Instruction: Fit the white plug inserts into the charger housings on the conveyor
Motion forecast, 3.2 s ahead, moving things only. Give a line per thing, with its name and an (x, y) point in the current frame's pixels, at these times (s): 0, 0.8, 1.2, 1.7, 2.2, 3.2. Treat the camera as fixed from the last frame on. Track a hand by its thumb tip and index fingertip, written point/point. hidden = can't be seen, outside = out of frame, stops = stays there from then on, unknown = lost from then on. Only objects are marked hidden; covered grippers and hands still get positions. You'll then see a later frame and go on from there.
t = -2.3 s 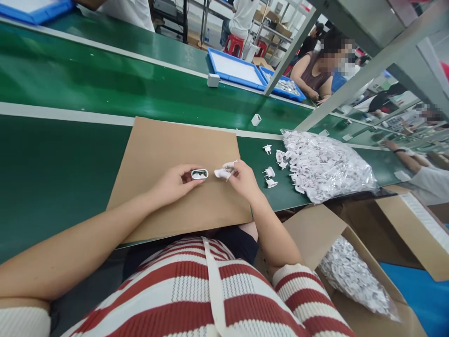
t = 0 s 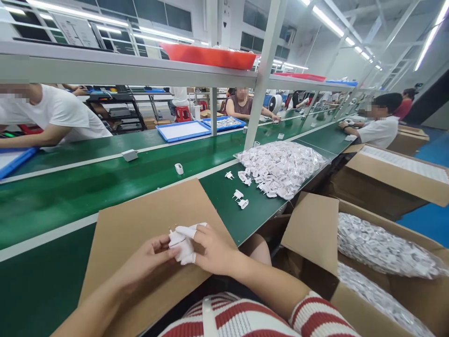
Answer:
white charger housing: (180, 247) (185, 221) (187, 226) (167, 207) (99, 191) (77, 208)
white two-pin plug insert: (175, 237) (186, 206) (185, 210) (161, 201) (94, 187) (69, 203)
white charger housing: (179, 168) (179, 168) (179, 168) (179, 168) (179, 168) (182, 219)
white two-pin plug insert: (229, 175) (229, 175) (229, 175) (229, 175) (224, 178) (207, 215)
left hand: (182, 248)/(188, 245) (191, 231)/(197, 213) (195, 241)/(195, 226) (165, 208)/(165, 202) (121, 186)/(107, 175) (199, 219)/(199, 213)
right hand: (187, 257)/(174, 234) (195, 228)/(189, 210) (198, 229)/(190, 214) (200, 206)/(197, 189) (228, 180)/(226, 175) (209, 213)/(205, 206)

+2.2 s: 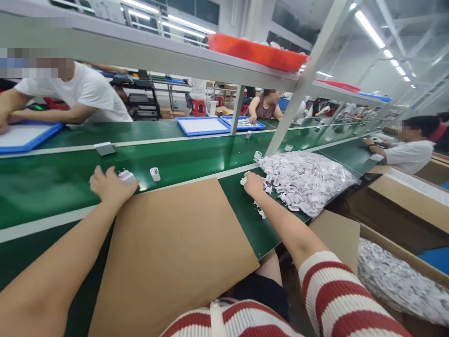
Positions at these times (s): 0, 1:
white charger housing: (128, 179) (107, 193)
white two-pin plug insert: (124, 173) (100, 187)
white charger housing: (155, 174) (213, 215)
white two-pin plug insert: (244, 181) (229, 219)
left hand: (147, 175)/(134, 162) (221, 221)/(219, 215)
right hand: (248, 183)/(246, 178) (230, 217)/(226, 209)

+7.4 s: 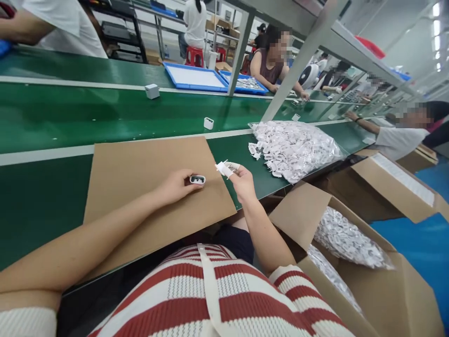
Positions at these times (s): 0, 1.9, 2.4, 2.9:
white charger housing: (198, 180) hidden (128, 122) (128, 122)
white two-pin plug insert: (224, 168) hidden (126, 115) (126, 115)
white charger housing: (208, 123) (208, 123) (166, 123) (197, 178)
white two-pin plug insert: hidden (243, 177) (242, 177) (225, 185)
right hand: (222, 168)/(224, 164) (243, 183)/(240, 172) (243, 178)/(241, 172) (221, 185)/(223, 178)

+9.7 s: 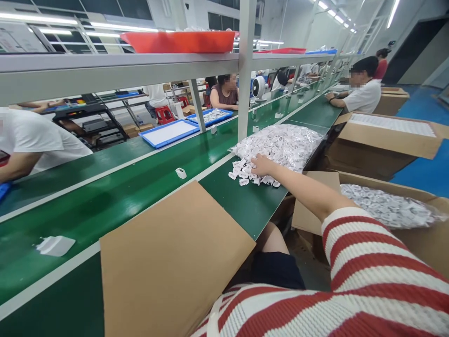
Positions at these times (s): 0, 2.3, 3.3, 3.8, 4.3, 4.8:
white charger housing: (181, 173) hidden (194, 248) (195, 251) stops
white two-pin plug insert: hidden (221, 224) (221, 245) (189, 255) stops
right hand: (251, 172)/(252, 163) (216, 232)/(218, 229) (225, 243)/(220, 235) (201, 245)/(191, 248) (208, 244)/(197, 252) (209, 244)/(198, 252)

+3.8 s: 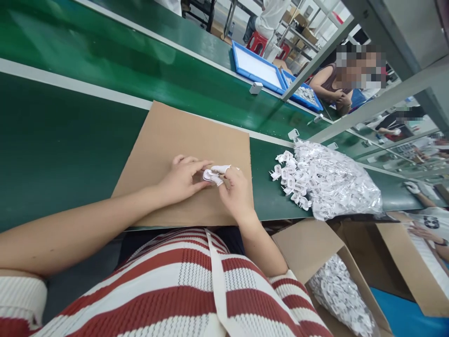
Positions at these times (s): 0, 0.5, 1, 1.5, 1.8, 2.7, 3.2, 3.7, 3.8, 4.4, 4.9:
white charger housing: (208, 176) (209, 177) (209, 179) (208, 176) (206, 171) (207, 178) (206, 180) (202, 162) (199, 134) (186, 84) (176, 81)
white two-pin plug insert: (211, 175) (211, 176) (212, 177) (212, 174) (208, 167) (212, 164) (210, 168) (204, 152) (201, 125) (184, 76) (175, 71)
left hand: (212, 179)/(214, 165) (214, 181)/(214, 167) (212, 181)/(212, 177) (209, 179)/(205, 177) (205, 174)/(204, 169) (212, 193)/(214, 167) (209, 195)/(199, 177) (208, 166)/(203, 154) (204, 138)/(194, 127) (189, 95)/(177, 83) (210, 102)/(214, 82)
right hand: (221, 178)/(212, 172) (225, 182)/(213, 179) (226, 183)/(214, 180) (217, 179)/(210, 170) (209, 178)/(228, 155) (212, 186)/(218, 169) (212, 189)/(215, 172) (208, 179)/(210, 162) (209, 174)/(210, 161) (235, 169)/(230, 158) (280, 143)/(278, 146)

